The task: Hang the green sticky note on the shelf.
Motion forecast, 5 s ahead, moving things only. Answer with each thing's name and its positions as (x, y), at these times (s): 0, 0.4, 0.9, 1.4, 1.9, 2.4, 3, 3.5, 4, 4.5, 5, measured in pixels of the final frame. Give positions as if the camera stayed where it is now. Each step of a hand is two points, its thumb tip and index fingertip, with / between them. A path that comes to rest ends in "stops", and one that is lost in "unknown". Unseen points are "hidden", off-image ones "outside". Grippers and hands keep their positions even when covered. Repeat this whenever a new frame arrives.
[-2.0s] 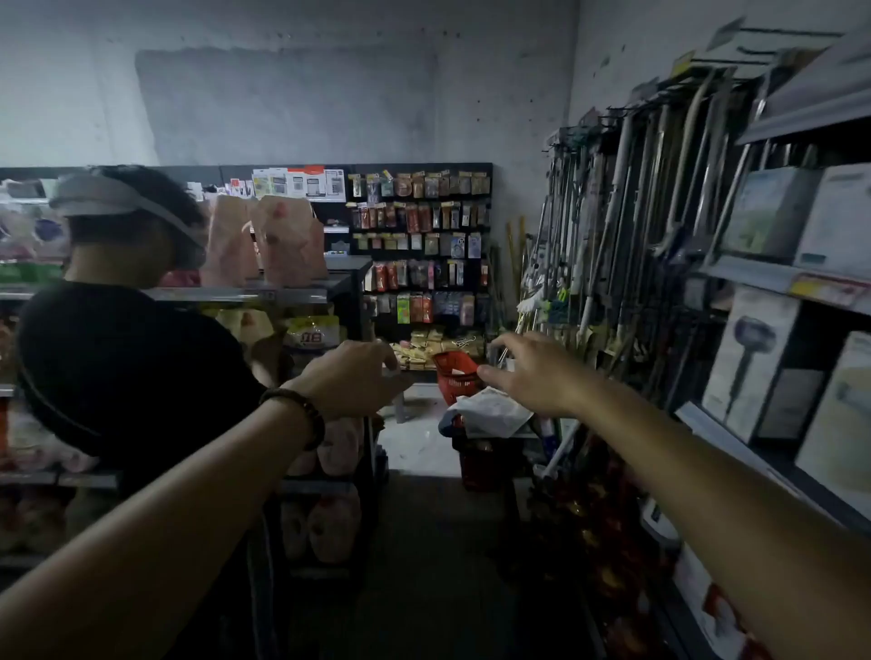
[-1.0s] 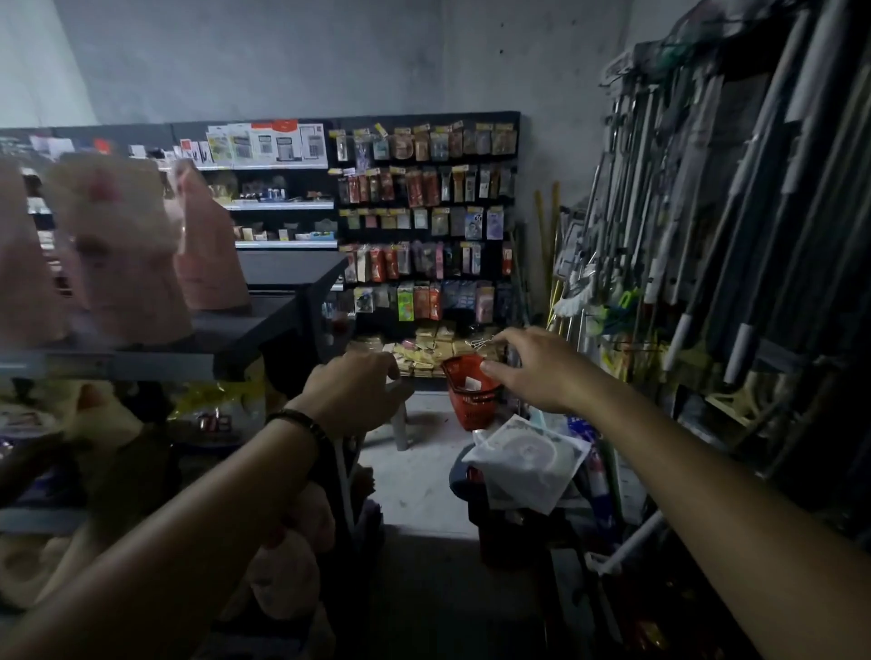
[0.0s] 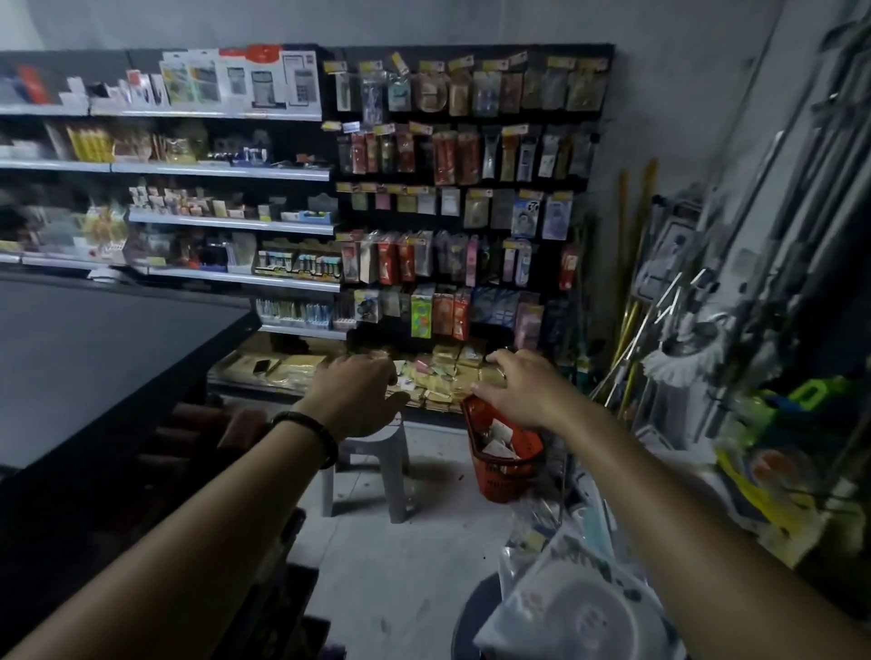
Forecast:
left hand: (410, 393)/(391, 385) (398, 333)/(387, 330) (397, 311)/(388, 309) (420, 276)/(413, 273) (423, 267)/(418, 265) (425, 276)/(420, 276) (418, 282)/(415, 282) (405, 309)/(404, 310) (394, 355)/(395, 356) (408, 360)/(411, 357) (422, 365)/(425, 352)
right hand: (470, 381)/(490, 356) (453, 322)/(467, 308) (422, 297)/(432, 292) (439, 271)/(446, 267) (443, 267)/(449, 265) (445, 284)/(449, 283) (432, 290)/(436, 292) (416, 315)/(422, 315) (410, 359)/(416, 360) (424, 362)/(430, 363) (435, 367)/(447, 369)

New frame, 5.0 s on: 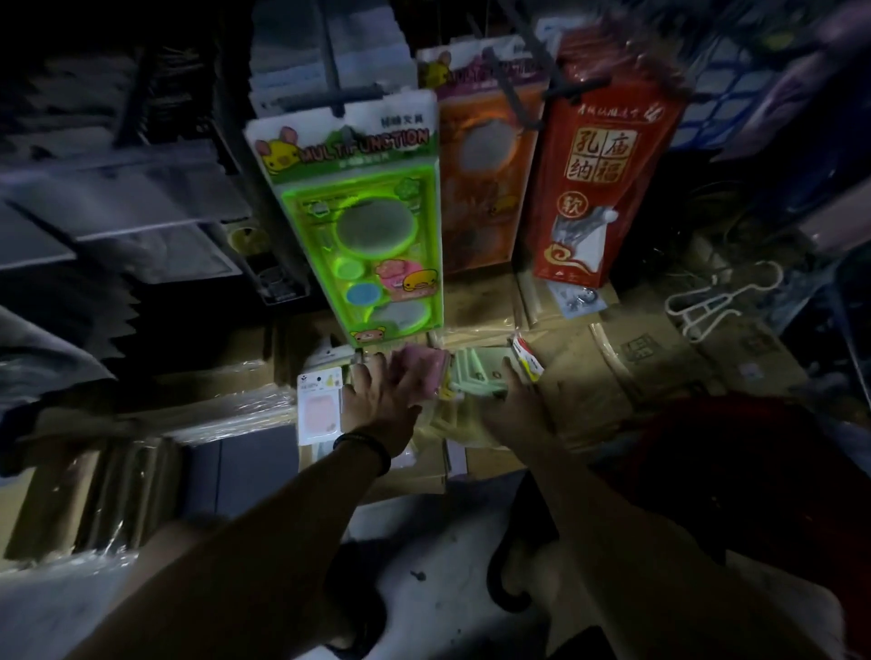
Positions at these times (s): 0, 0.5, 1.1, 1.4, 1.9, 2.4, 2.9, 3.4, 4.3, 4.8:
green sticky note pack: (498, 366) (507, 372) (495, 384) (470, 417) (394, 528) hidden hidden hidden hidden hidden
pink sticky note pack: (422, 369) (430, 377) (426, 378) (389, 426) (301, 540) hidden hidden hidden hidden hidden
left hand: (423, 400)/(415, 346) (426, 402)/(431, 365) (432, 415)/(390, 347) (396, 415)/(384, 421) (325, 531)/(286, 432) unknown
right hand: (476, 392)/(502, 365) (493, 374)/(502, 389) (492, 407)/(491, 398) (489, 424)/(475, 418) (436, 483)/(446, 439) unknown

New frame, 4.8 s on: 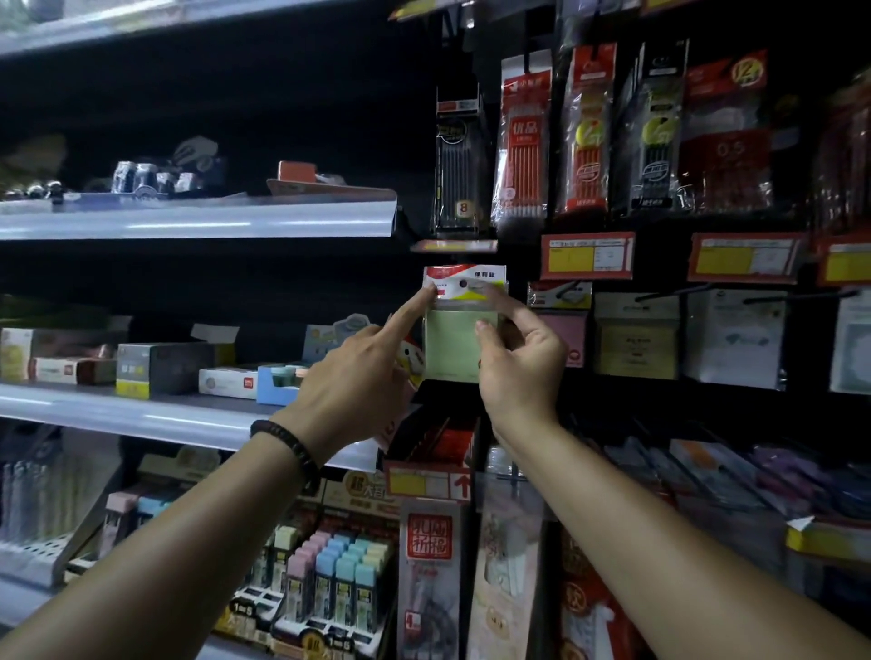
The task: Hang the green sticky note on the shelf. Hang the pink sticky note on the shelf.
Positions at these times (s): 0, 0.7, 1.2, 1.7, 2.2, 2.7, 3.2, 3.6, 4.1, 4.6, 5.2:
pink sticky note pack: (406, 378) (407, 394) (406, 395) (491, 405) (567, 351) (573, 327) (566, 337) (561, 333) (559, 315) stops
left hand: (400, 375)/(436, 278) (407, 387)/(434, 290) (402, 363)/(413, 333) (500, 397)/(491, 388) (559, 354)/(551, 297) (566, 327)/(547, 274) (561, 333)/(540, 290) (547, 328)/(544, 277) (625, 564)/(637, 553) outside outside
right hand: (479, 322)/(485, 288) (481, 322)/(485, 297) (478, 324)/(489, 293) (522, 373)/(517, 391) (610, 319)/(599, 332) (621, 278)/(616, 283) (597, 282)/(594, 293) (585, 277)/(586, 299) (737, 489)/(734, 487) outside outside

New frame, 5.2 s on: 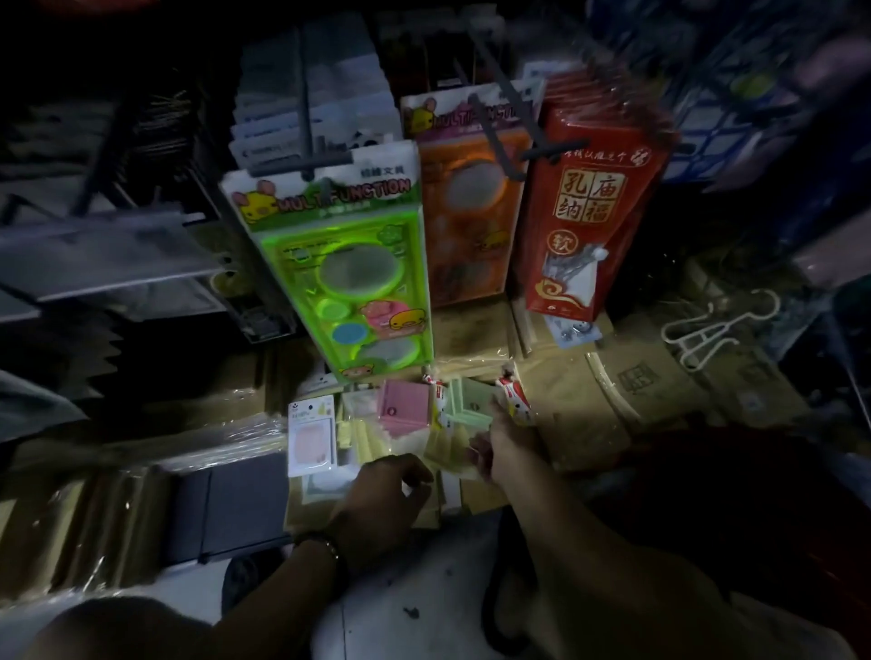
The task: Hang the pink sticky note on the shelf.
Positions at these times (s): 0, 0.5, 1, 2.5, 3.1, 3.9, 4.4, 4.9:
green sticky note pack: (486, 401) (464, 411) (320, 439) hidden hidden hidden hidden hidden
left hand: (426, 485)/(431, 481) (426, 417)/(420, 418) (317, 456)/(319, 456) unknown
right hand: (486, 395)/(471, 436) (466, 420)/(461, 428) (397, 431)/(400, 393) unknown

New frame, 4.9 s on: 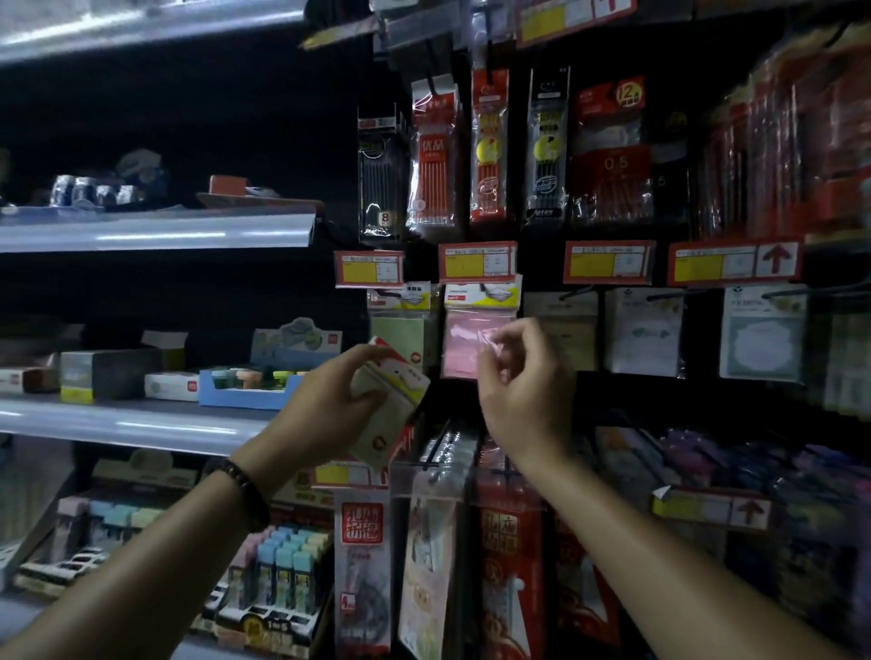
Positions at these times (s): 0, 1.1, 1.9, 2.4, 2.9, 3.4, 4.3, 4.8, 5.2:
green sticky note pack: (385, 407) (378, 342) (378, 335) (385, 340) (392, 325) stops
left hand: (380, 387)/(393, 348) (354, 357)/(344, 297) (353, 347)/(342, 287) (360, 353)/(357, 305) (363, 364)/(351, 329) outside outside outside outside
right hand: (485, 345)/(494, 348) (403, 289)/(405, 308) (409, 289)/(406, 301) (411, 292)/(413, 303) (399, 364)/(417, 312) outside outside outside outside

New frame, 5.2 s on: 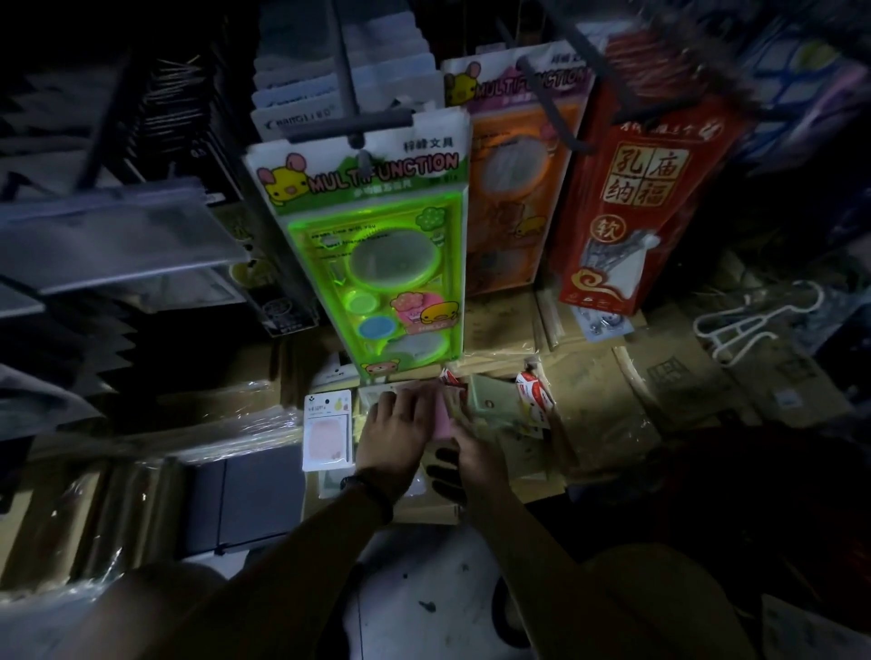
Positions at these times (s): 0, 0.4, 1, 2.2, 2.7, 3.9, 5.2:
pink sticky note pack: (442, 412) (435, 437) outside hidden hidden hidden hidden
left hand: (411, 431)/(420, 397) (405, 494)/(402, 413) outside/(241, 593) unknown
right hand: (447, 416)/(435, 442) (420, 438)/(419, 444) (283, 630)/(328, 560) unknown

